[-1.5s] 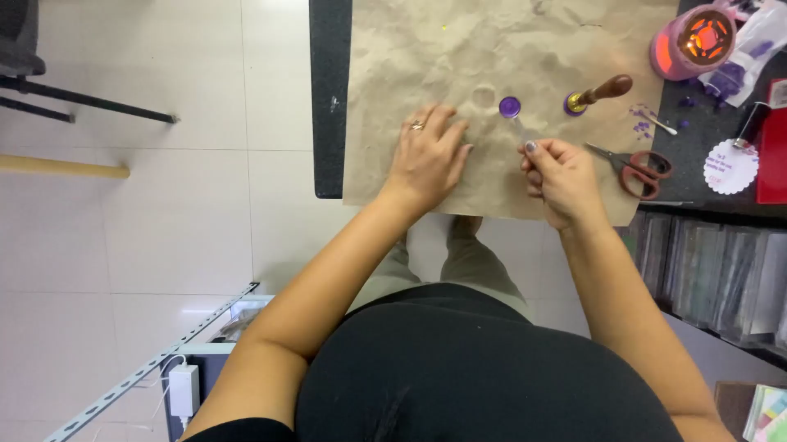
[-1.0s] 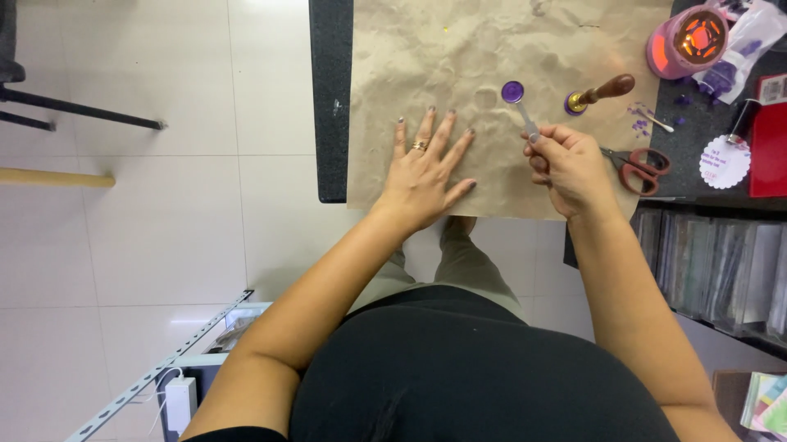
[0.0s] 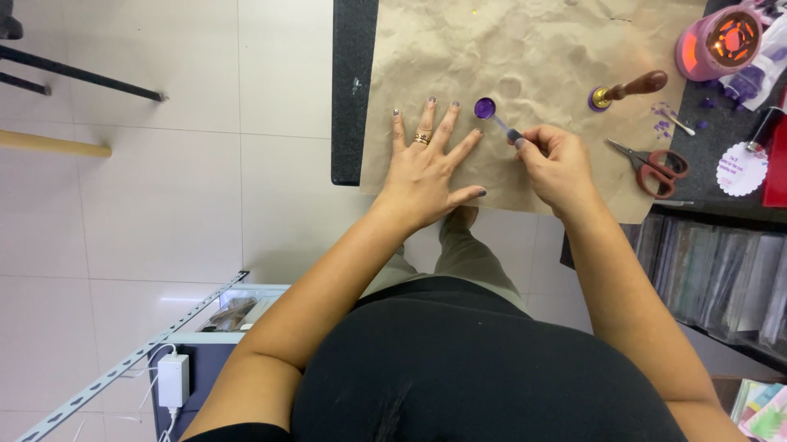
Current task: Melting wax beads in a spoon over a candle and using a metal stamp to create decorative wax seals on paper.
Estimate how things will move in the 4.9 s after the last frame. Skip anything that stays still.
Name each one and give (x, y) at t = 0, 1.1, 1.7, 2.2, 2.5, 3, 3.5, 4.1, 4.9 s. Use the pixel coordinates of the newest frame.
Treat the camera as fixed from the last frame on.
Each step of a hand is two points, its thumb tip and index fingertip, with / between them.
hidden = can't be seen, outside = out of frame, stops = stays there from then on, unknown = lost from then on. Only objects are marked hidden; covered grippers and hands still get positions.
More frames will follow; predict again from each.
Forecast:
left hand: (482, 194)/(478, 135) (494, 197)/(485, 134) (496, 200)/(488, 136) (495, 200)/(489, 136) (496, 200)/(489, 137) (496, 200)/(488, 136) (502, 200)/(490, 134) stops
right hand: (521, 142)/(514, 142) (529, 146)/(521, 144) (530, 143)/(522, 140) (528, 143)/(519, 141) (528, 146)/(520, 142) (533, 145)/(526, 141) (535, 142)/(530, 139) (538, 145)/(533, 141) (531, 147)/(526, 141)

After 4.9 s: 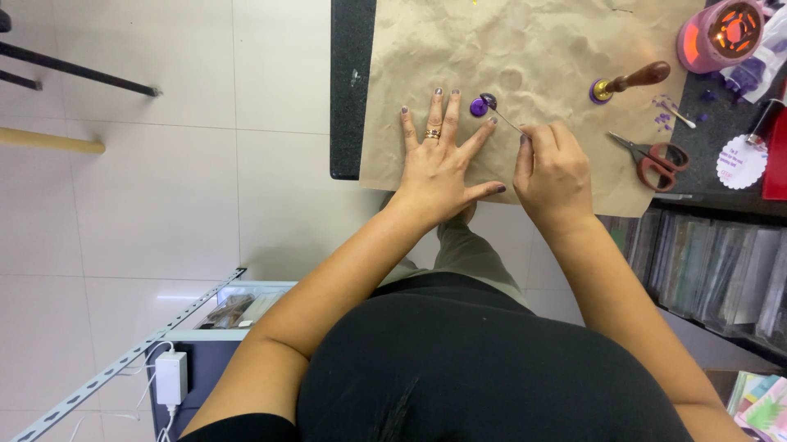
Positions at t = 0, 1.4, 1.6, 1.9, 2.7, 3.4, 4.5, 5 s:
metal wax melting spoon: (505, 118) (505, 122) (503, 123) (502, 123) (509, 118) (760, 57) outside (708, 71)
right hand: (531, 139)/(525, 133) (527, 142)/(521, 137) (526, 142)/(521, 137) (525, 142)/(519, 138) (525, 145)/(516, 137) (748, 94)/(746, 69) outside (693, 104)/(713, 81)

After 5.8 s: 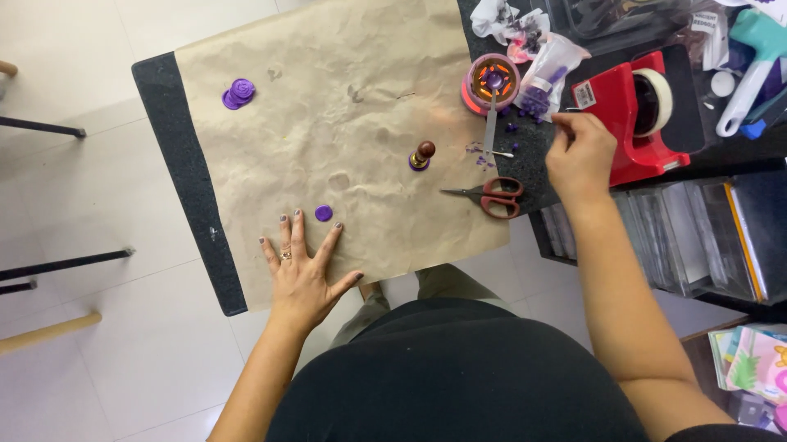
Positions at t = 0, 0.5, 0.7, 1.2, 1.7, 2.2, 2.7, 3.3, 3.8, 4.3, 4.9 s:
plastic bag of purple wax beads: (548, 76) (553, 65) (556, 68) (572, 85) (550, 66) stops
small bunch of purple wax beads: hidden hidden hidden hidden hidden (526, 136) (529, 111) (495, 81) stops
right hand: (560, 126)/(551, 116) (529, 84)/(568, 70) (534, 86)/(576, 71) (558, 102)/(590, 87) (552, 127)/(561, 108) (527, 139)/(530, 131) (530, 112)/(526, 112) (567, 52)/(551, 45) (533, 125)/(528, 111) (534, 123)/(537, 115) (517, 79)/(511, 71)

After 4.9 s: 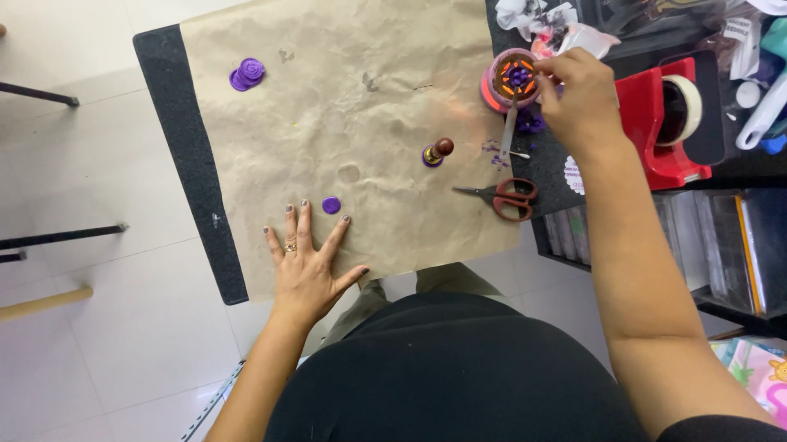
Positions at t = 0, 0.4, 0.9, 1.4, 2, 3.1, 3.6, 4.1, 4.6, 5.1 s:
left hand: (366, 269)/(347, 218) (366, 270)/(347, 218) (367, 270)/(347, 219) (368, 269)/(348, 219) (363, 269)/(340, 220) (451, 217)/(441, 175) (452, 218)/(442, 171) stops
right hand: (542, 76)/(536, 67) (551, 83)/(530, 69) (569, 116)/(555, 96) (457, 212)/(454, 210) (466, 211)/(466, 209) (436, 159)/(432, 146) (432, 156)/(429, 150) (434, 156)/(430, 151) stops

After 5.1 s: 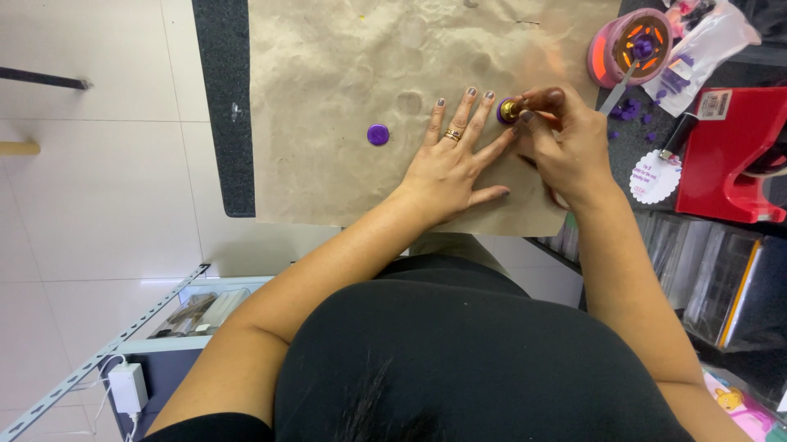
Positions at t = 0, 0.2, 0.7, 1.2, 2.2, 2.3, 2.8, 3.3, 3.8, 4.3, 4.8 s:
wooden-handled brass seal stamp: (532, 104) (532, 103) (534, 102) (536, 101) (608, 87) (610, 92) (432, 118) (388, 128) stops
left hand: (509, 193)/(517, 131) (508, 194)/(516, 132) (510, 193)/(516, 131) (509, 194)/(515, 132) (509, 192)/(515, 137) (503, 198)/(498, 156) (391, 161)/(357, 85) (382, 167)/(355, 88) stops
right hand: (525, 108)/(524, 101) (526, 109)/(524, 100) (527, 109)/(526, 98) (529, 106)/(527, 101) (596, 85)/(601, 77) (598, 88)/(602, 82) (425, 123)/(429, 109) (388, 133)/(389, 116) stops

